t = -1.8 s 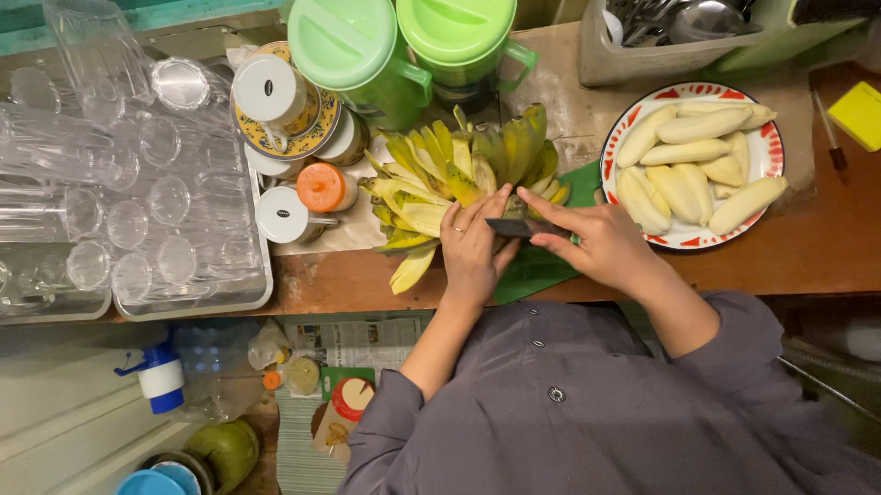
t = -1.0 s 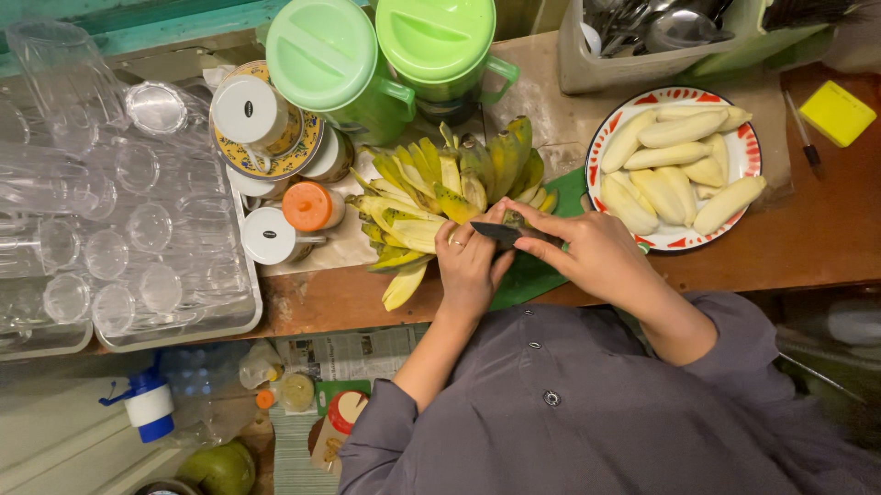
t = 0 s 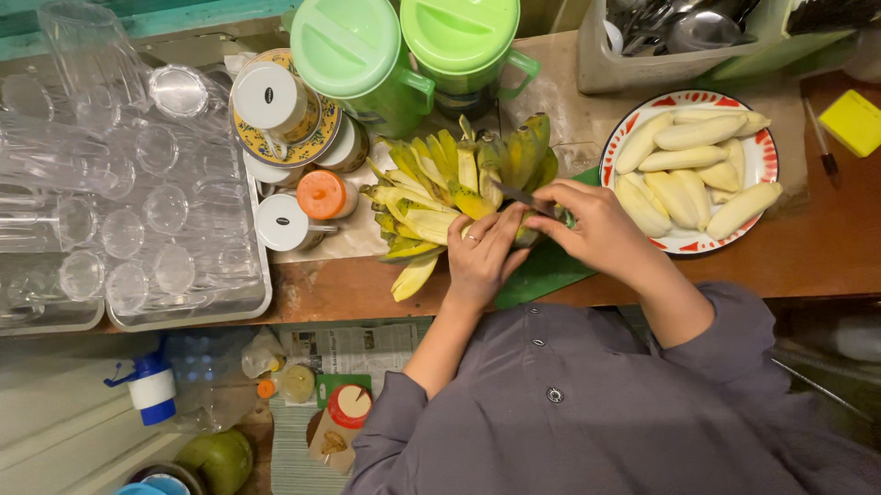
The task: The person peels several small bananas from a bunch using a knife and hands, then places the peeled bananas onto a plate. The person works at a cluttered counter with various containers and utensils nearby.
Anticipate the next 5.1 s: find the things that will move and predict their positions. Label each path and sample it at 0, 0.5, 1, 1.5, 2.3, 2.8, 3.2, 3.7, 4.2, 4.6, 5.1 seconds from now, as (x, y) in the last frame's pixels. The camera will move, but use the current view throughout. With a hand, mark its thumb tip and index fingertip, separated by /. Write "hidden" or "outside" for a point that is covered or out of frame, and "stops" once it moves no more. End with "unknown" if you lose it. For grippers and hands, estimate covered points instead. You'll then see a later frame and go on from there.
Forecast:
knife with green patterned handle: (537, 205) (569, 200) (573, 206) (595, 181) (555, 259) (582, 243) (599, 234) (590, 240) (580, 247) (570, 254) (601, 247)
single small banana: (530, 224) (534, 228) (534, 230) (507, 241) (500, 236) (487, 229) (481, 221) stops
left hand: (536, 248)/(523, 208) (535, 252)/(527, 212) (533, 257)/(529, 217) (515, 261)/(501, 224) (512, 245)/(503, 217) (490, 230)/(482, 208) (474, 217)/(465, 193) (494, 228)/(483, 196) (494, 232)/(486, 206) (483, 226)/(478, 202) (474, 219)/(468, 194)
right hand: (529, 224)/(533, 210) (546, 188)/(539, 206) (551, 184)/(547, 200) (579, 175)/(572, 190) (507, 234)/(511, 232) (495, 249)/(500, 236) (564, 221)/(565, 225) (508, 220)/(508, 207) (492, 233)/(493, 228) (509, 264)/(509, 243) (578, 252)/(577, 248)

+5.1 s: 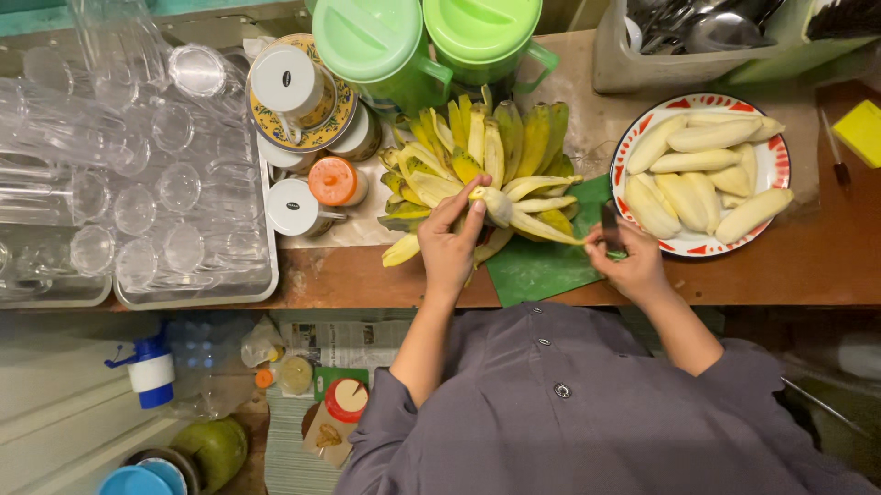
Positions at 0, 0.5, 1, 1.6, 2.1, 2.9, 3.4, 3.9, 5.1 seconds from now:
knife with green patterned handle: (611, 234) (589, 206) (581, 198) stops
single small banana: (493, 205) (497, 208) (503, 206) (507, 212) (512, 211) (505, 203) (507, 200) (507, 199) (492, 215)
left hand: (485, 204)/(480, 178) (493, 212)/(490, 181) (495, 212)/(499, 187) (504, 214)/(505, 194) (505, 217)/(504, 199) (491, 194)/(494, 177) (496, 194)/(498, 178) (493, 191)/(495, 172) (466, 205)/(470, 192)
right hand: (585, 245)/(585, 240) (584, 241)/(587, 196) (501, 216)/(507, 196) (506, 219)/(509, 212) (508, 224)/(510, 219) (539, 279)/(528, 274) (507, 245)/(510, 238) (522, 272)/(525, 270) (499, 228)/(509, 196)

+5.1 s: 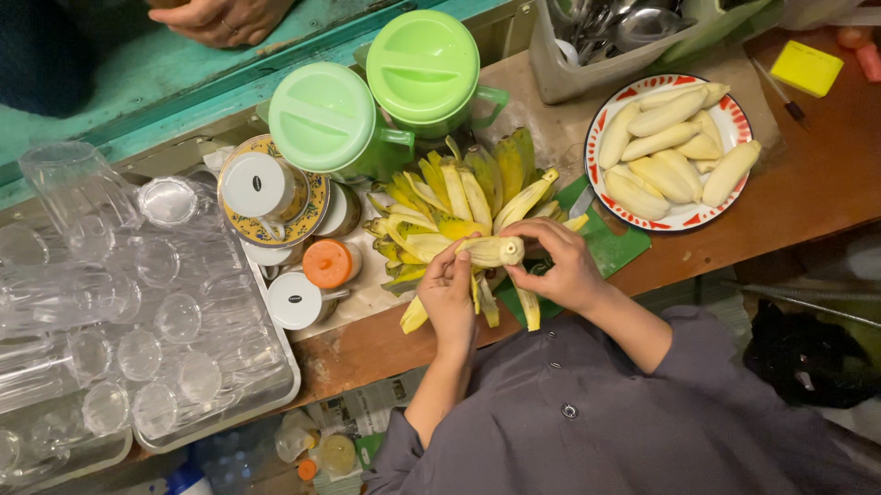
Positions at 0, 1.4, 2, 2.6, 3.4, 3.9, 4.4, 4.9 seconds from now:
knife with green patterned handle: (577, 209) (577, 209) (577, 209) (563, 233) (542, 271) (528, 270) (522, 253) (533, 230)
bunch of small bananas with empty peels: (464, 216) (464, 216) (480, 217) (483, 246) (472, 249) (472, 246) stops
single small banana: (490, 252) (653, 174) stops
left hand: (464, 252)/(464, 238) (411, 243)/(422, 224) (498, 178)/(456, 148) (533, 254)/(505, 215) (531, 269)/(518, 229) (531, 268)/(517, 228) (541, 264)/(510, 228) (546, 265)/(519, 238)
right hand: (503, 264)/(504, 232) (610, 221)/(603, 206) (563, 254)/(580, 252) (584, 242)/(585, 209) (546, 285)/(520, 246) (535, 282)/(516, 248) (529, 271)/(520, 236) (540, 268)/(538, 228)

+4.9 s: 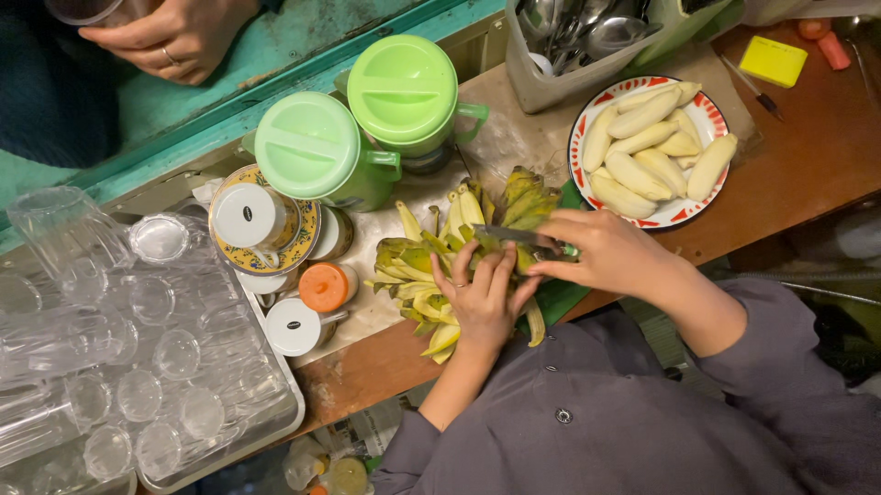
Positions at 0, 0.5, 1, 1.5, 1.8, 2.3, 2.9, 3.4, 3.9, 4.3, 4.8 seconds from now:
knife with green patterned handle: (526, 239) (500, 269) (502, 224) (513, 176) (519, 139) (570, 176) hidden hidden (548, 169) stops
left hand: (541, 273)/(512, 247) (516, 289)/(504, 250) (514, 292)/(501, 254) (514, 290)/(500, 253) (515, 310)/(502, 271) (530, 307)/(517, 266) (532, 296)/(505, 258) (516, 311)/(506, 274) (519, 280)/(492, 240) (516, 271)/(496, 234) (521, 260)/(497, 229)
right hand: (535, 276)/(530, 236) (526, 275)/(530, 274) (517, 259)/(524, 259) (517, 213)/(521, 209) (528, 178)/(534, 175) (569, 200)/(574, 199) (532, 242)/(527, 212) (497, 194)/(499, 188) (508, 258)/(504, 250) (505, 262)/(501, 255) (508, 252)/(502, 244)

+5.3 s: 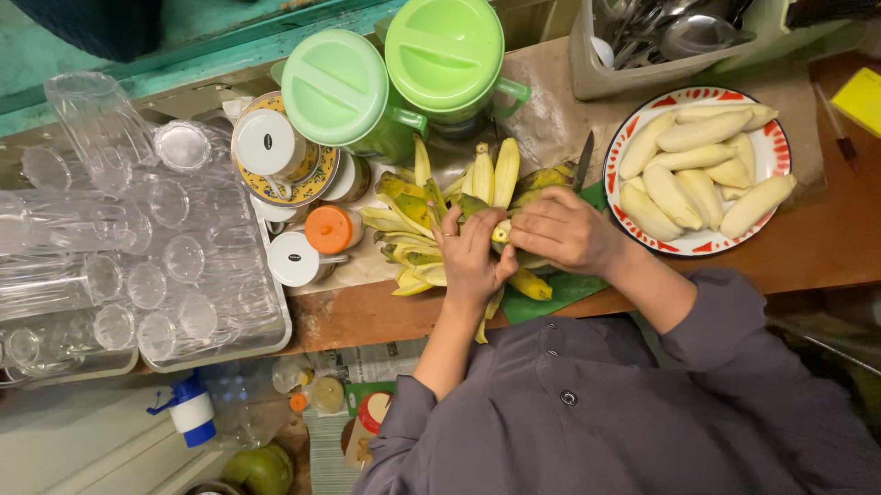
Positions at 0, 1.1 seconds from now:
left hand: (515, 249)/(506, 216) (496, 252)/(497, 213)
right hand: (520, 248)/(504, 235) (528, 269)/(524, 259)

